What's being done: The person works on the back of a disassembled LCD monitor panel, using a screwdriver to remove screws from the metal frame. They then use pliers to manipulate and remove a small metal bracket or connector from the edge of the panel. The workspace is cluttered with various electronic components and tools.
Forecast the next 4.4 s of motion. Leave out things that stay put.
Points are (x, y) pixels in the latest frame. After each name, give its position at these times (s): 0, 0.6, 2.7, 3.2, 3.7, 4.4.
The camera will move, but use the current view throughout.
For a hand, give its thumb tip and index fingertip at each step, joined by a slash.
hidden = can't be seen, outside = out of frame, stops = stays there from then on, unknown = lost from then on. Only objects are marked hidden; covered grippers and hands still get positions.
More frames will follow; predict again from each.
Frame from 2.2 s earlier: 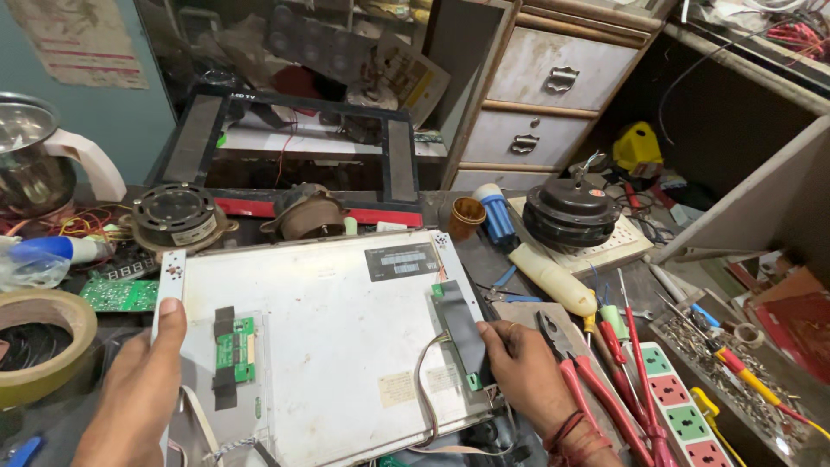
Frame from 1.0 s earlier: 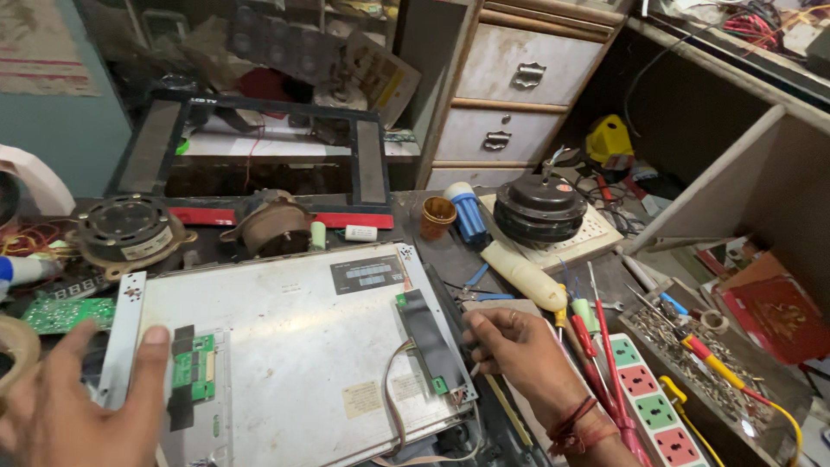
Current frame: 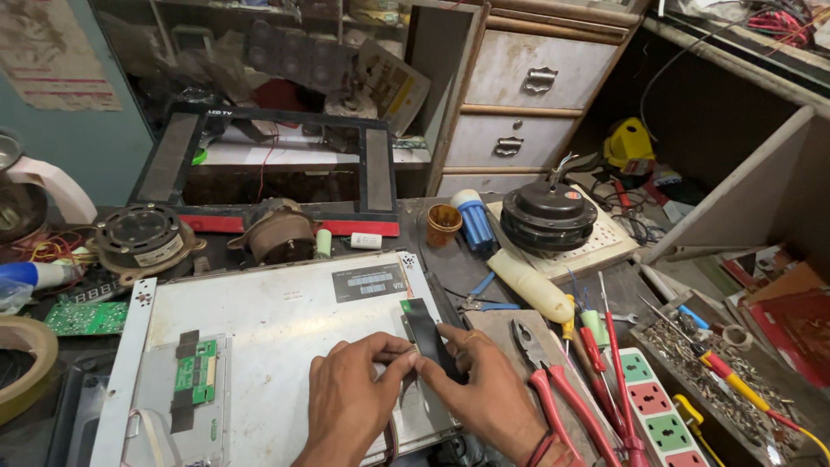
pink and white cable: (390, 431) (386, 428) hidden outside outside (411, 448)
right hand: (418, 365)/(442, 325) (423, 364)/(438, 329) (433, 363)/(442, 340) (474, 349)/(471, 342) (508, 392)/(515, 393) (619, 373)/(623, 373)

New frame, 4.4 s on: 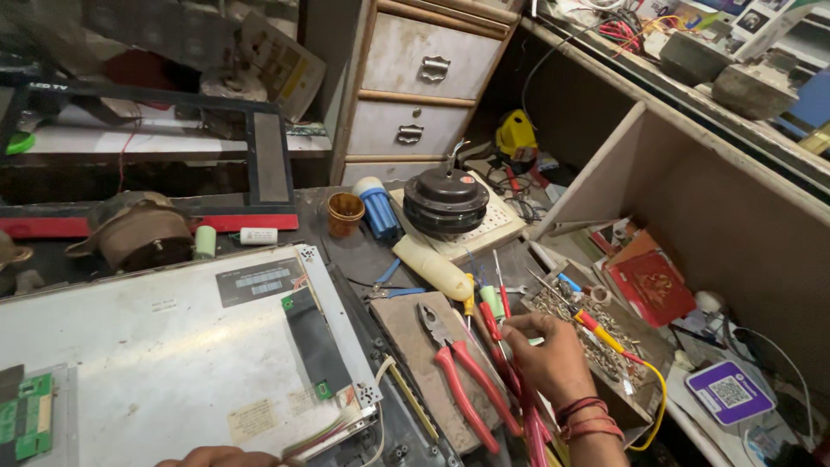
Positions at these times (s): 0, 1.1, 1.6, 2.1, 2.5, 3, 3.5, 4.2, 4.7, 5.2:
pink and white cable: (324, 438) hidden hidden (348, 461) stops
green-handled screwdriver: hidden outside (332, 414) (420, 306) (388, 334) (375, 345) (356, 359) (349, 362) (290, 372) (492, 298)
left hand: outside/(253, 456) (171, 460)/(159, 454) (128, 454)/(117, 447) (310, 453)/(313, 419) outside/(318, 463) outside/(324, 433) (319, 466)/(323, 430) outside/(323, 431) (312, 453)/(314, 432) (307, 465)/(313, 435)
right hand: (510, 330)/(514, 329) outside/(296, 461) outside (427, 299)/(442, 259) (396, 336)/(408, 302) (385, 347)/(390, 315) (378, 347)/(381, 326) (384, 346)/(377, 322) (375, 333)/(374, 303) (523, 297)/(528, 301)

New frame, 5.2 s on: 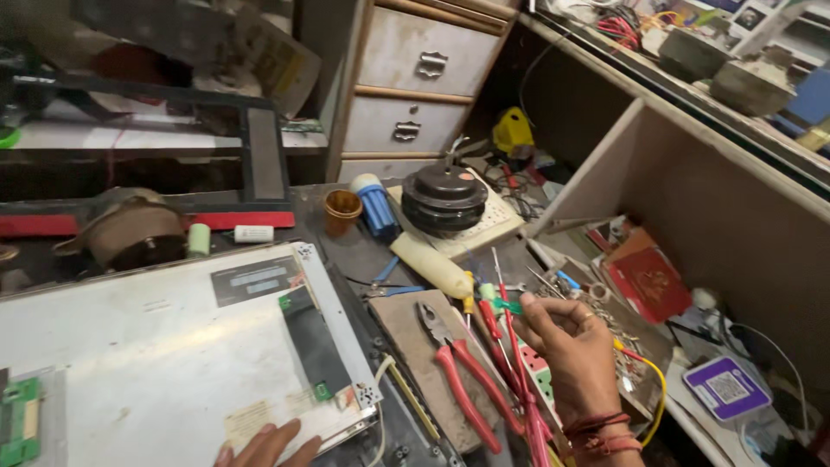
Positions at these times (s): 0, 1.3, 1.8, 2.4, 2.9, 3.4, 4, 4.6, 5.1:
green-handled screwdriver: (508, 306) (457, 331) stops
short red-handled screwdriver: (490, 322) (503, 306) (421, 324) (411, 331) (402, 365) (393, 328) (399, 328) (389, 331) (391, 325)
left hand: outside/(313, 439) (325, 466)/(327, 434) (322, 465)/(329, 430) outside/(332, 430) outside/(334, 433) (321, 462)/(326, 431) outside/(330, 433) outside/(331, 434) (324, 461)/(328, 430)
right hand: (530, 304)/(535, 308) (491, 310)/(510, 308) (415, 339)/(443, 285) (395, 345)/(422, 302) (407, 328)/(397, 326) (413, 293)/(389, 303) (404, 294)/(395, 315) (396, 299)/(393, 317) (400, 298)/(390, 296)

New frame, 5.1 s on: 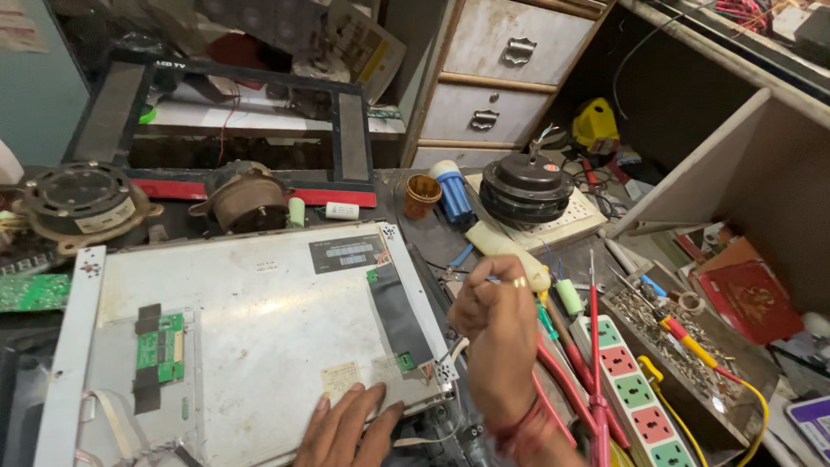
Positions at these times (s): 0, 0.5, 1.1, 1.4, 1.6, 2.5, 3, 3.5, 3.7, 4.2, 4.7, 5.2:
short red-handled screwdriver: (482, 309) (484, 325) (471, 316) (496, 306) (486, 326) (456, 327) stops
left hand: (390, 435)/(395, 407) (390, 436)/(397, 405) outside/(386, 399) outside/(388, 402) (400, 458)/(387, 396) (400, 466)/(385, 397) (400, 464)/(385, 394) outside/(385, 397) (400, 466)/(385, 394) (402, 465)/(386, 393) outside/(384, 398) (405, 466)/(388, 389)
right hand: (487, 284)/(476, 282) (508, 284)/(487, 264) (495, 282)/(465, 281) (499, 275)/(488, 284) (510, 289)/(498, 280) (449, 313)/(457, 291) (468, 315)/(465, 288) (453, 326)/(459, 291) (468, 323)/(470, 287) (467, 321)/(469, 290) (465, 321)/(467, 290) (474, 318)/(471, 287)

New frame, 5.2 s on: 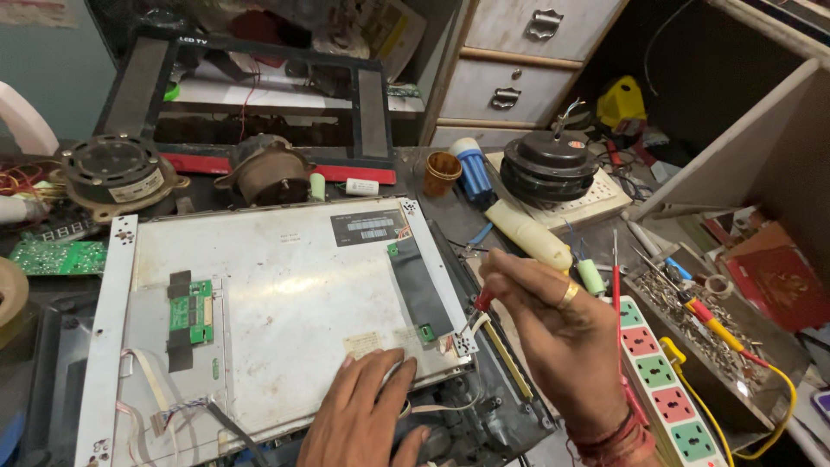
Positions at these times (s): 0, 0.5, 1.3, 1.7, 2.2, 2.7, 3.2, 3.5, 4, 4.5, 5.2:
short red-handled screwdriver: (485, 297) (491, 298) (494, 293) (492, 293) (491, 299) (491, 292) (488, 297) (491, 301) (496, 291) (484, 300) (537, 291)
left hand: (423, 435)/(407, 361) (424, 435)/(409, 366) (417, 438)/(405, 368) (428, 436)/(423, 367) (505, 440)/(460, 347) (501, 437)/(451, 353) (509, 445)/(448, 344) outside/(447, 343) (475, 463)/(445, 350) (472, 458)/(444, 354) (472, 465)/(438, 346)
right hand: (498, 288)/(496, 257) (502, 285)/(500, 255) (506, 284)/(505, 253) (504, 285)/(502, 252) (499, 284)/(500, 258) (505, 284)/(500, 255) (499, 286)/(499, 263) (502, 287)/(503, 263) (513, 287)/(507, 257) (496, 290)/(499, 259) (539, 269)/(528, 255)

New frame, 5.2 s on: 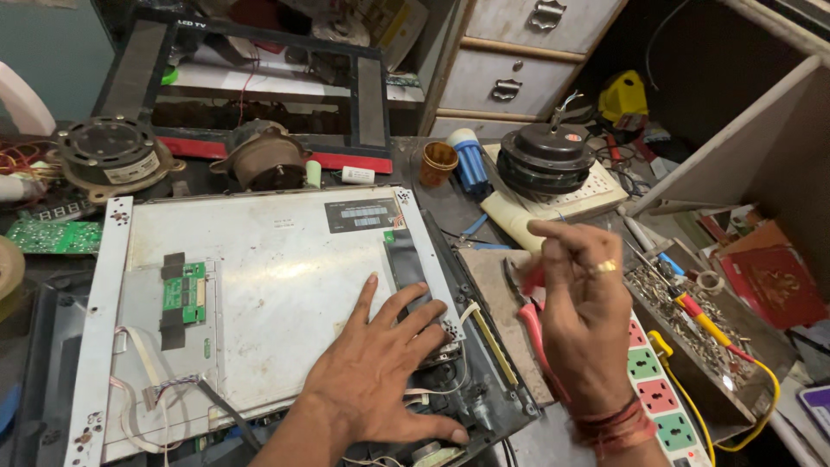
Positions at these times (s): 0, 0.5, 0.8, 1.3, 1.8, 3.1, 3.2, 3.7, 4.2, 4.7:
short red-handled screwdriver: (532, 276) (491, 323) (481, 320) (498, 317) (493, 316) (495, 277) (490, 281) (482, 280) (487, 282) (481, 291)
left hand: (463, 444)/(434, 330) (464, 449)/(440, 328) (465, 450)/(438, 329) (461, 459)/(440, 329) (460, 458)/(440, 314) (461, 453)/(434, 330) (461, 453)/(434, 329) (472, 377)/(438, 298) (465, 371)/(445, 315) (460, 376)/(445, 306)
right hand: (534, 255)/(524, 241) (457, 326)/(464, 318) (459, 330)/(463, 316) (463, 312)/(467, 318) (464, 317)/(470, 319) (488, 276)/(489, 244) (483, 275)/(484, 243) (494, 278)/(494, 245) (504, 280)/(500, 250) (502, 283)/(498, 256)

